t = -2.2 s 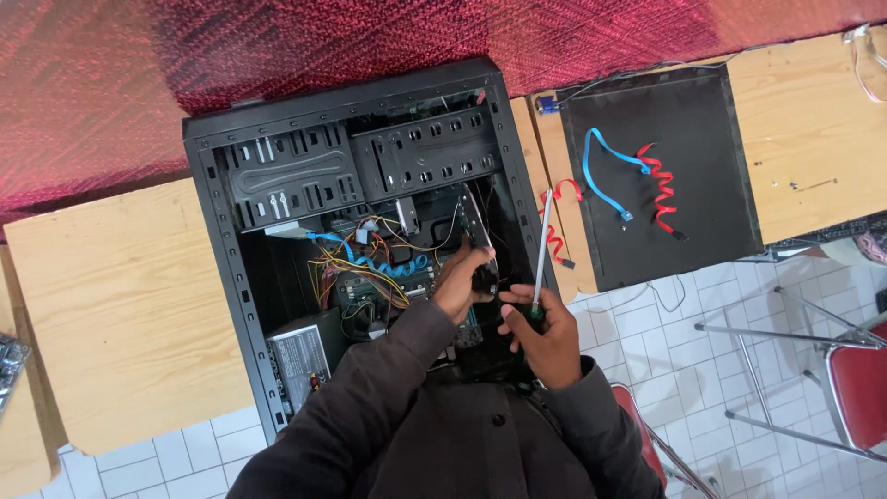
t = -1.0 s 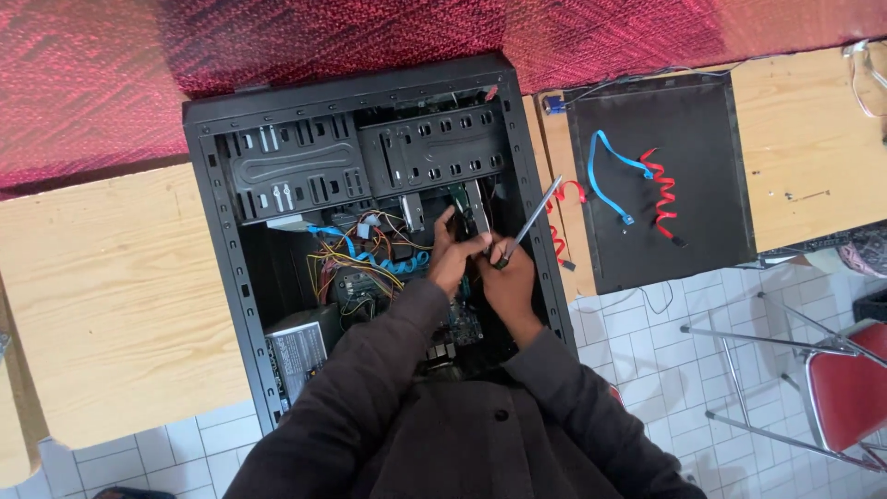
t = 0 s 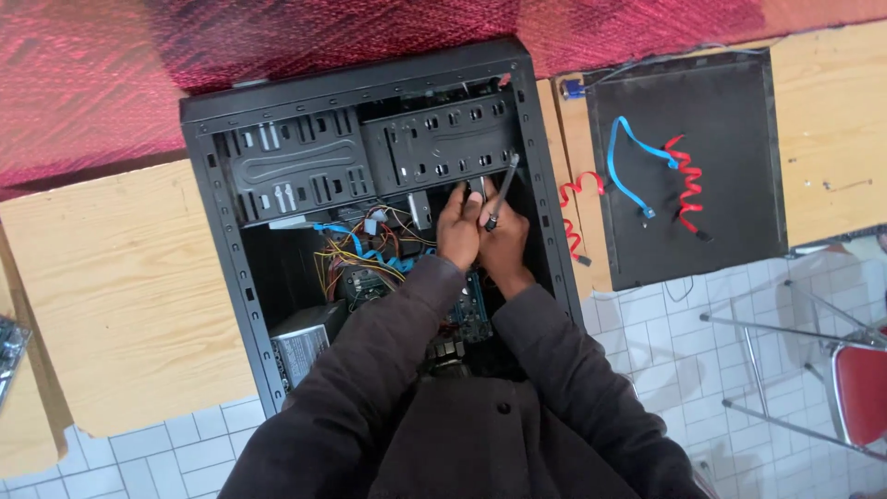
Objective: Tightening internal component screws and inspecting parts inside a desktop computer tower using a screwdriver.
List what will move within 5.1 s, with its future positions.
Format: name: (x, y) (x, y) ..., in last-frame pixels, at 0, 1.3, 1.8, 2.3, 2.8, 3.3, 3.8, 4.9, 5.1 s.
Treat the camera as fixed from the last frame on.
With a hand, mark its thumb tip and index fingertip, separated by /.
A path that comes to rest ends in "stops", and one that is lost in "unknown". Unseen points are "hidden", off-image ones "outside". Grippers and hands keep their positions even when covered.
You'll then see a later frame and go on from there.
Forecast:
green-handled screwdriver: (496, 212) (499, 213) (505, 209) (510, 210) (505, 210) (506, 212) (521, 258) (579, 355) (599, 362)
hard disk drive: (474, 190) (476, 191) (482, 187) (487, 185) (483, 186) (483, 189) (481, 213) (512, 288) (505, 275)
left hand: (472, 195)/(461, 182) (475, 192)/(465, 181) (482, 193)/(473, 178) (493, 192)/(480, 178) (484, 192)/(473, 177) (483, 198)/(470, 180) (488, 247)/(475, 222) (519, 310)/(496, 242) (517, 296)/(494, 245)
right hand: (475, 201)/(481, 221) (478, 205)/(483, 222) (486, 202)/(492, 219) (490, 201)/(496, 222) (488, 203)/(495, 221) (482, 205)/(491, 226) (486, 246)/(500, 267) (560, 326)/(561, 338) (561, 333)/(557, 317)

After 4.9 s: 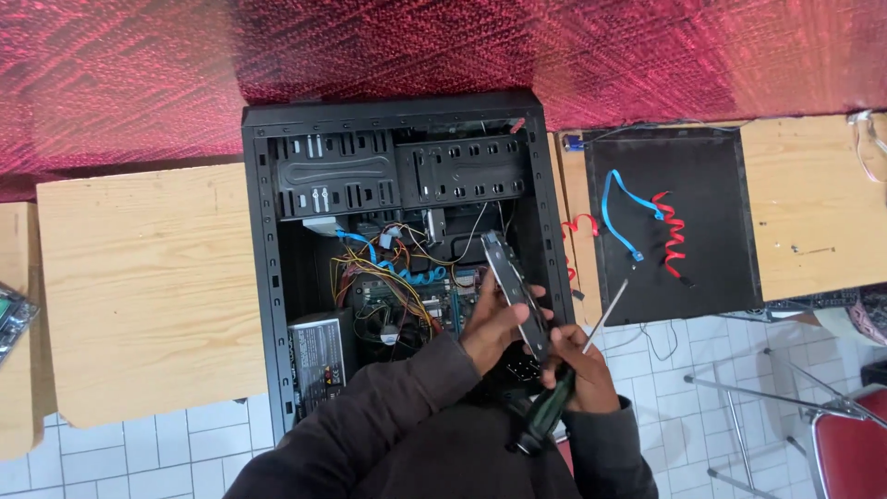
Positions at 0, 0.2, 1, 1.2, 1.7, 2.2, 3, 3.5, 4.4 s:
green-handled screwdriver: (574, 363) (592, 367) (518, 316) (516, 313) (508, 305) (502, 296) (496, 294) (499, 304) (507, 305)
hard disk drive: (516, 292) (510, 281) (482, 268) (472, 255) (471, 251) (465, 244) (465, 240) (466, 242) (473, 246)
left hand: (523, 309)/(502, 253) (522, 296)/(500, 257) (512, 274)/(485, 274) (508, 269)/(474, 257) (499, 271)/(464, 254) (484, 261)/(457, 240) (481, 262)/(454, 238) (478, 269)/(451, 238) (484, 273)/(455, 240)
right hand: (557, 334)/(557, 347) (558, 338)/(554, 325) (496, 311)/(496, 307) (490, 305)/(491, 290) (482, 295)/(481, 287) (477, 285)/(481, 273) (469, 284)/(474, 274) (476, 290)/(479, 279) (485, 292)/(486, 279)

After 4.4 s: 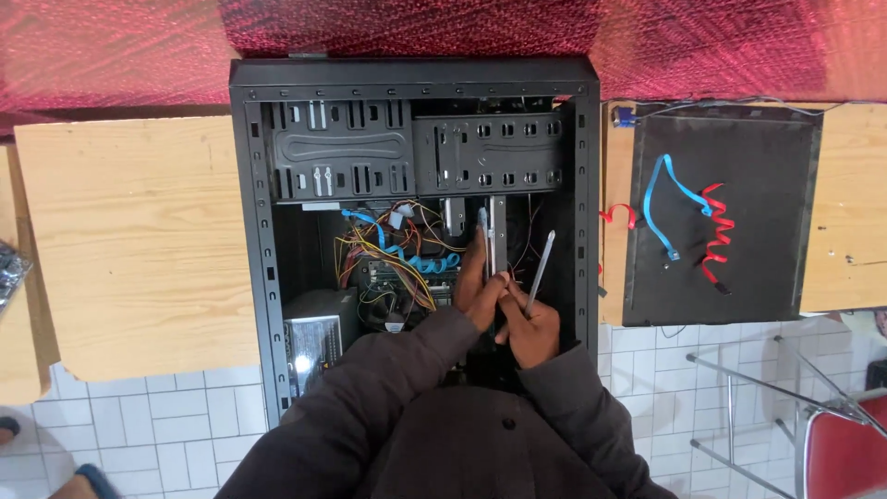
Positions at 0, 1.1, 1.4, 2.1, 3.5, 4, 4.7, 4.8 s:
green-handled screwdriver: (527, 310) (520, 243) (525, 242) (522, 241) (520, 251) (520, 253) (553, 267) (579, 287)
hard disk drive: (496, 238) (501, 200) (502, 200) (502, 199) (502, 204) (501, 204) (494, 211) (494, 211)
left hand: (505, 270)/(476, 227) (509, 210)/(489, 193) (500, 210)/(484, 197) (500, 200)/(482, 190) (500, 216)/(482, 192) (500, 219)/(483, 196) (491, 232)/(471, 206) (478, 250)/(463, 219)
right hand: (504, 293)/(506, 277) (510, 224)/(508, 203) (512, 225)/(508, 206) (511, 218)/(507, 203) (507, 232)/(506, 216) (506, 234)/(506, 217) (526, 264)/(561, 236) (546, 286)/(582, 256)

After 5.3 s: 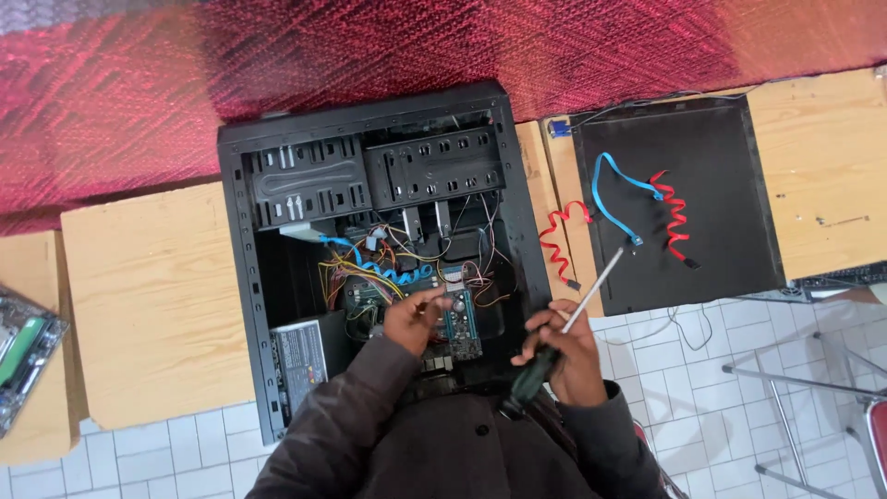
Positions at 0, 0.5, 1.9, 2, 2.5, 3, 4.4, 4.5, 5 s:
green-handled screwdriver: (560, 337) (531, 303) (533, 253) (539, 258) (729, 272) (713, 249) (717, 241) (712, 241) (639, 258)
small silver screw: (633, 254) (633, 254) (633, 254) (633, 254) (633, 254) (633, 254) (597, 232) (588, 233) (506, 280)
left hand: (438, 305)/(441, 290) (212, 359)/(248, 342) (463, 289)/(471, 277) (453, 285)/(462, 274) (453, 286)/(459, 277) (455, 286)/(459, 275) (455, 288)/(459, 277) (457, 288)/(460, 276) (472, 305)/(469, 264)
right hand: (543, 332)/(551, 309) (537, 339)/(510, 311) (539, 269)/(544, 250) (547, 270)/(553, 251) (742, 244)/(736, 256) (736, 225)/(718, 242) (785, 224)/(723, 234) (781, 225)/(717, 232) (705, 231)/(641, 245)

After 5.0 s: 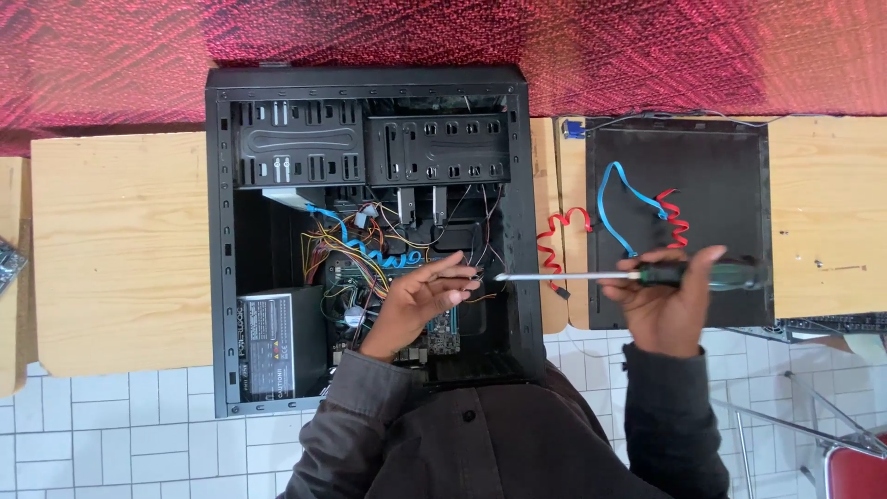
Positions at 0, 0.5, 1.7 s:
green-handled screwdriver: (640, 274) (631, 272) (715, 312)
small silver screw: (496, 277) (493, 268) (579, 266)
left hand: (458, 298)/(461, 255) (406, 259)/(411, 243) (460, 266)/(467, 259)
right hand: (715, 255)/(645, 261) (704, 257)/(638, 259) (797, 321)/(732, 308)

